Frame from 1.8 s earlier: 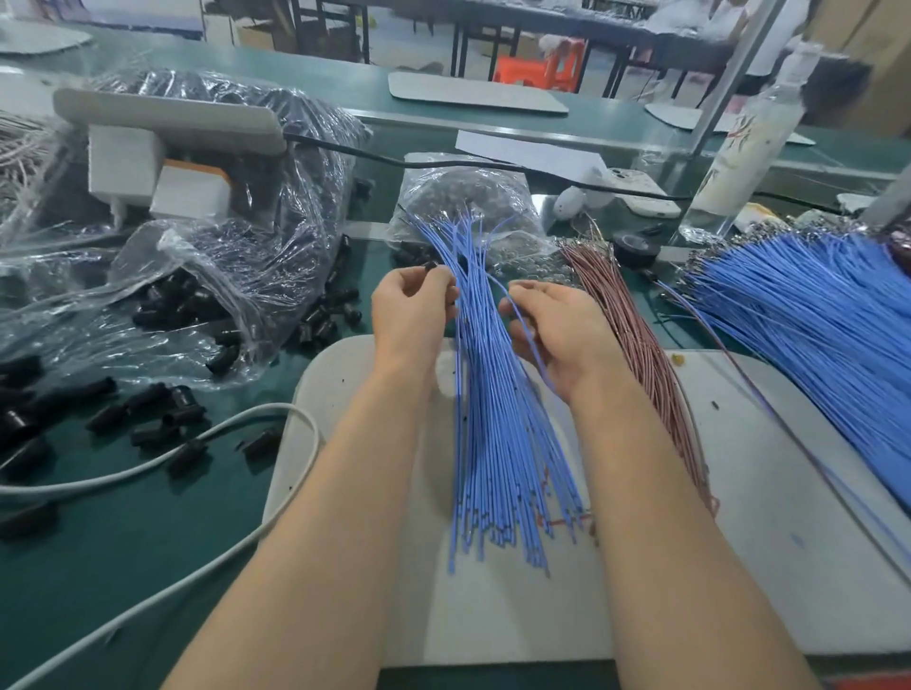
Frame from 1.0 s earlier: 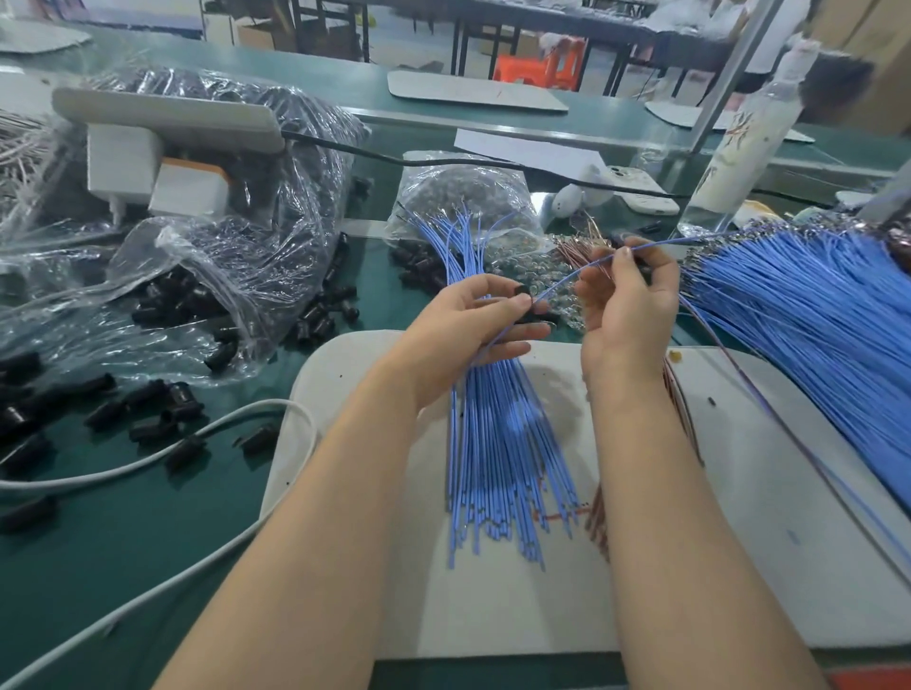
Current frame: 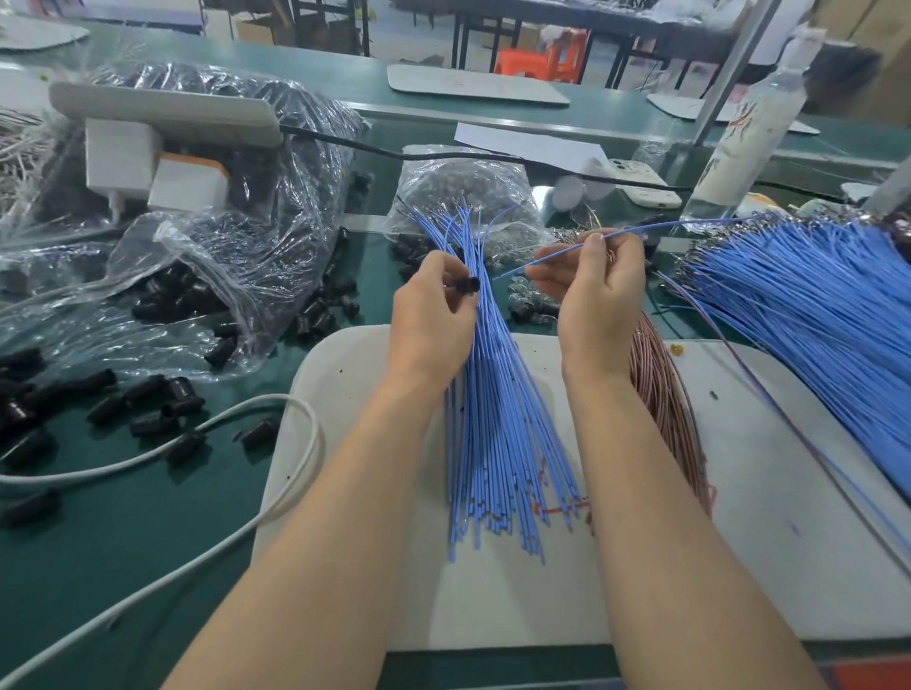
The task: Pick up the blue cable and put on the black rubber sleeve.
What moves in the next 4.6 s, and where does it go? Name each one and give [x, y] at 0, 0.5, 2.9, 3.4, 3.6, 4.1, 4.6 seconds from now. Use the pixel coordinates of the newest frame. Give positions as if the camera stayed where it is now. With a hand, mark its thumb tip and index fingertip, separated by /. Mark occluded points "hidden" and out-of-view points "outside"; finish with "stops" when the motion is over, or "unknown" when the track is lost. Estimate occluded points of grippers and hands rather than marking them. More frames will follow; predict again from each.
blue cable: [605, 236] [606, 222] [437, 489] [441, 486] [441, 486] [452, 503] [442, 492]
black rubber sleeve: [468, 285] [479, 285] hidden hidden hidden [436, 255] [438, 254]
right hand: [599, 239]/[582, 242] [571, 232]/[563, 246] [473, 284]/[471, 299] [458, 304]/[459, 313] [455, 305]/[458, 317] [428, 321]/[444, 339] [608, 324]/[624, 297]

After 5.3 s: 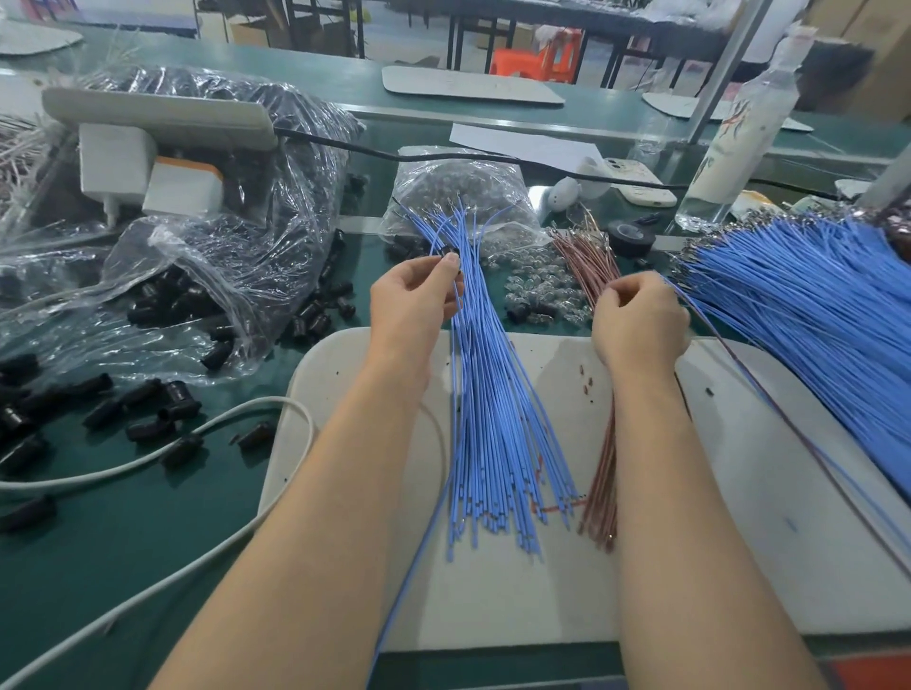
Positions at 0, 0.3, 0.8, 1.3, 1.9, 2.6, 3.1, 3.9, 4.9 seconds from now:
blue cable: [441, 498] [447, 496] [472, 483] [474, 499] [442, 493] [451, 496] [448, 488] [443, 479] [446, 510]
black rubber sleeve: [450, 255] [467, 255] [517, 275] [545, 306] [501, 281] [514, 282] [512, 276] [525, 277] [503, 290]
brown cable: hidden [590, 370] [546, 312] [704, 257] [690, 233] [674, 218] [632, 211] [633, 205] [672, 189]
left hand: [456, 261]/[457, 266] [472, 261]/[478, 263] [522, 281]/[523, 276] [545, 313]/[553, 314] [507, 287]/[504, 279] [519, 286]/[516, 280] [514, 286]/[512, 276] [531, 291]/[530, 275] [510, 293]/[510, 284]
right hand: [615, 289]/[608, 285] [588, 292]/[572, 290] [557, 253]/[547, 257] [652, 238]/[639, 234] [659, 230]/[630, 230] [630, 233]/[598, 234] [551, 253]/[546, 257] [544, 251]/[552, 254] [547, 241]/[551, 248]

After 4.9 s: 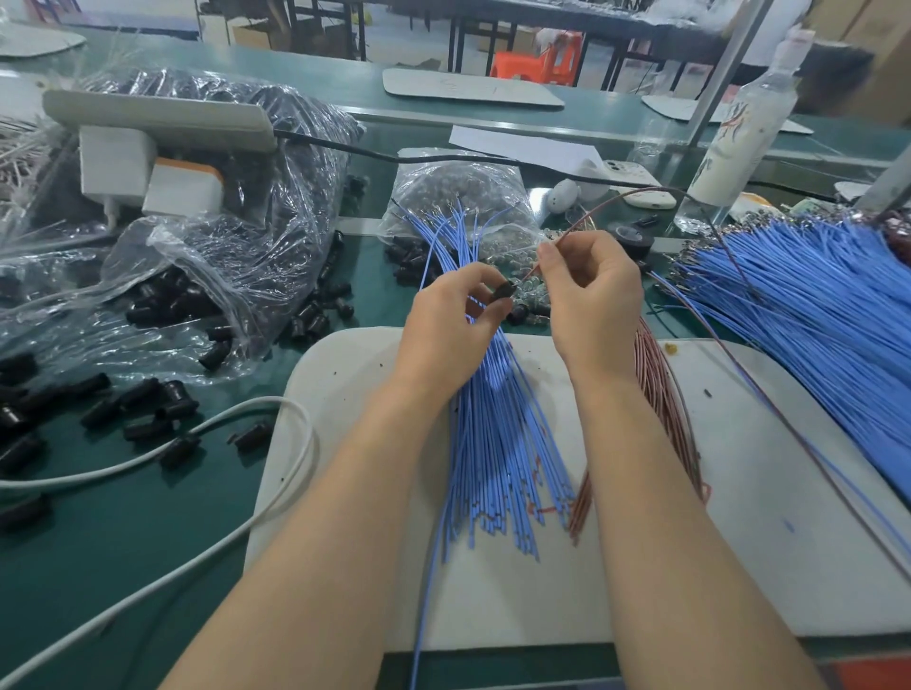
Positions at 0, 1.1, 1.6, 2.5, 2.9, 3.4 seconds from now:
blue cable: [443, 512] [459, 493] [440, 505] [427, 503] [421, 487] [423, 460]
brown cable: [669, 191] [644, 201] [659, 187] [668, 204] [633, 245] [622, 254]
right hand: [544, 242]/[548, 250] [547, 258]/[549, 259] [568, 244]/[568, 245] [543, 247]/[544, 257] [526, 260]/[531, 268] [512, 263]/[523, 277]

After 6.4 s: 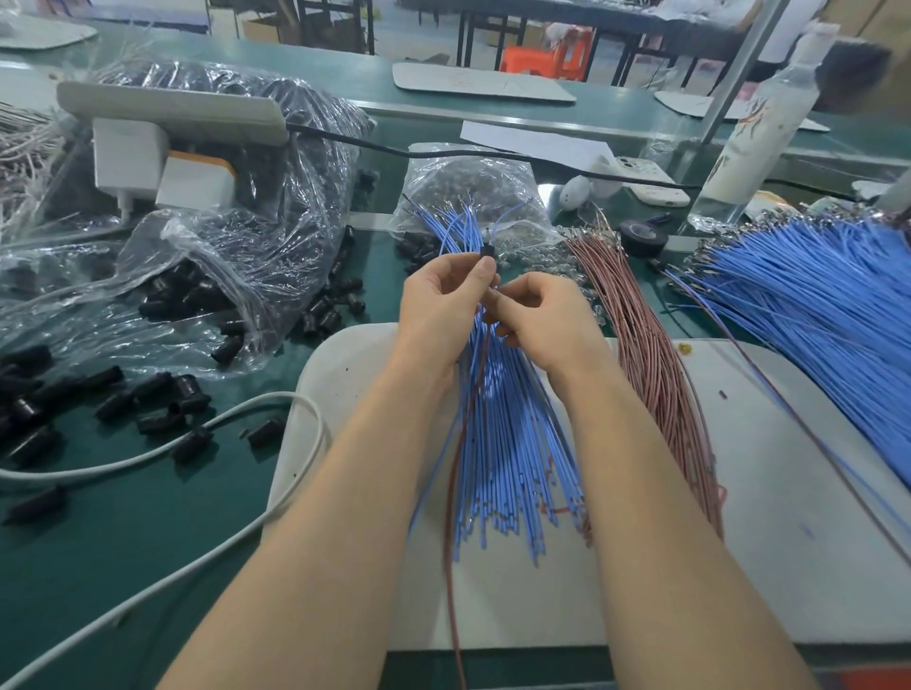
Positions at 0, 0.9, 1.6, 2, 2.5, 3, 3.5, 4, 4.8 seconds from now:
black rubber sleeve: hidden [473, 249] [479, 260] [482, 258] [484, 263] [486, 260] [486, 262] [497, 265] [488, 265]
brown cable: [453, 491] [441, 488] [438, 491] [432, 494] [432, 497] [420, 501] [420, 503] [421, 520] [418, 565]
small metal spring: hidden hidden hidden hidden [534, 277] [573, 292] [559, 294] [500, 262] [510, 258]
right hand: [475, 285]/[490, 300] [502, 287]/[500, 296] [513, 297]/[525, 276] [519, 282]/[534, 273] [544, 270]/[544, 261] [587, 292]/[573, 270] [561, 290]/[568, 287] [496, 269]/[504, 266] [518, 265]/[523, 247]

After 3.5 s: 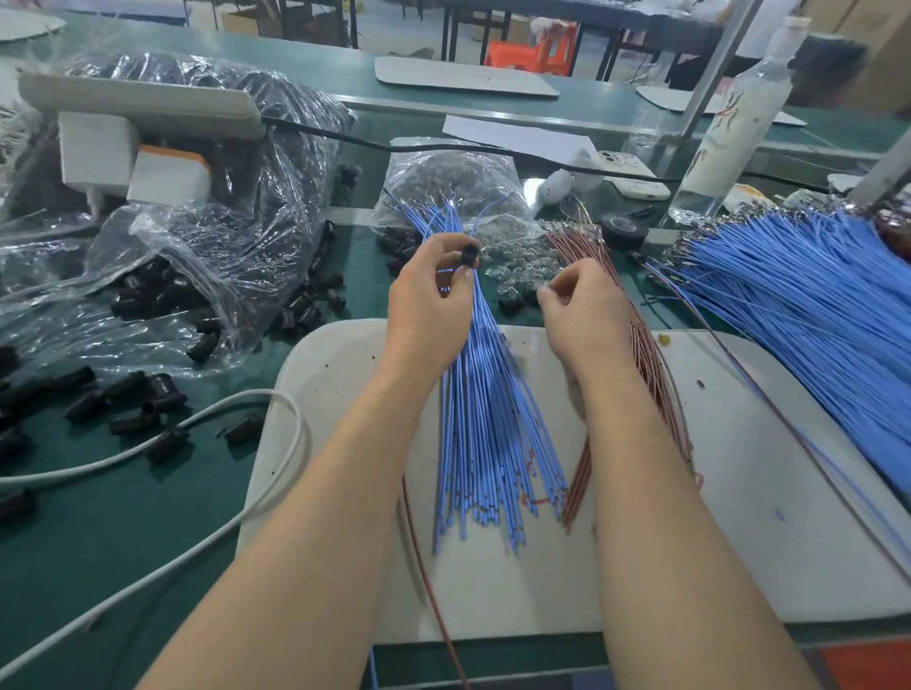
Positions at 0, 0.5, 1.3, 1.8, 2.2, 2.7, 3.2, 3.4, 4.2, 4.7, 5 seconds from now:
blue cable: [373, 664] [375, 673] hidden hidden [376, 672] [374, 671] [376, 667] [377, 666] [389, 643] stops
black rubber sleeve: [468, 256] [480, 258] [471, 260] [473, 266] [495, 279] [488, 278] [465, 263] [466, 260] [496, 279] stops
brown cable: [406, 498] [407, 515] [403, 558] [405, 565] [383, 634] [381, 635] [390, 595] [390, 594] [394, 650] [394, 647] [389, 629]
small metal spring: [542, 287] [482, 255] [491, 252] [484, 255] [508, 264] [498, 261] [490, 249] [480, 252] [511, 271] stops
left hand: [463, 268]/[480, 247] [481, 279]/[482, 252] [466, 267]/[472, 270] [458, 269]/[473, 272] [493, 285]/[499, 277] [489, 288]/[495, 273] [465, 275]/[470, 258] [464, 273]/[472, 254] [501, 283]/[499, 271] [495, 286]/[496, 277] [495, 283]/[498, 283]
right hand: [544, 283]/[551, 280] [478, 263]/[486, 259] [500, 258]/[504, 240] [495, 258]/[487, 248] [517, 264]/[509, 256] [508, 267]/[498, 252] [505, 249]/[498, 237] [495, 251]/[487, 238] [519, 270]/[511, 263] [510, 273]/[503, 266] [510, 263]/[505, 268]

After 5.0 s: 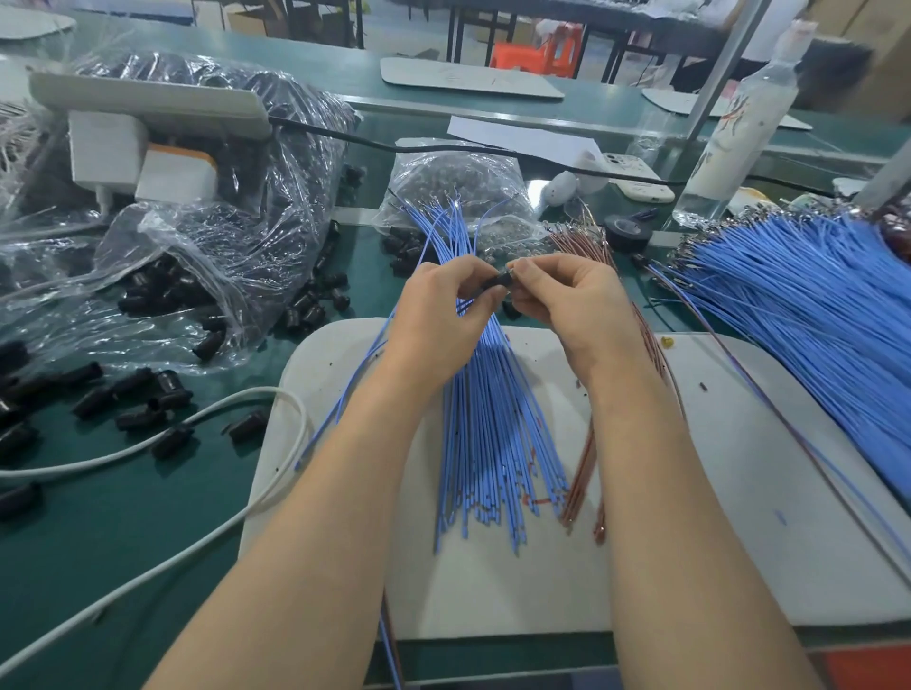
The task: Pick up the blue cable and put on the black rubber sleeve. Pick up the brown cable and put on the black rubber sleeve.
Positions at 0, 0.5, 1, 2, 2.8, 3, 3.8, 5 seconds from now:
blue cable: [387, 640] [528, 473] [739, 221] [761, 383] stops
black rubber sleeve: [497, 282] [474, 238] outside [638, 260] stops
brown cable: [389, 626] [387, 582] [742, 191] [757, 388] stops
black rubber sleeve: hidden hidden hidden hidden hidden hidden [436, 255] [474, 276]
left hand: [498, 284]/[500, 284] [486, 241]/[481, 236] outside [535, 171]/[541, 161] [350, 219]/[351, 205] [366, 220]/[369, 207] [413, 253]/[419, 255] [484, 282]/[486, 280]
right hand: [513, 264]/[508, 269] [515, 237]/[492, 231] [673, 219]/[637, 222] [558, 270]/[540, 266] [442, 272]/[447, 258] [440, 269]/[440, 259] [437, 249]/[443, 250] [481, 273]/[481, 267]

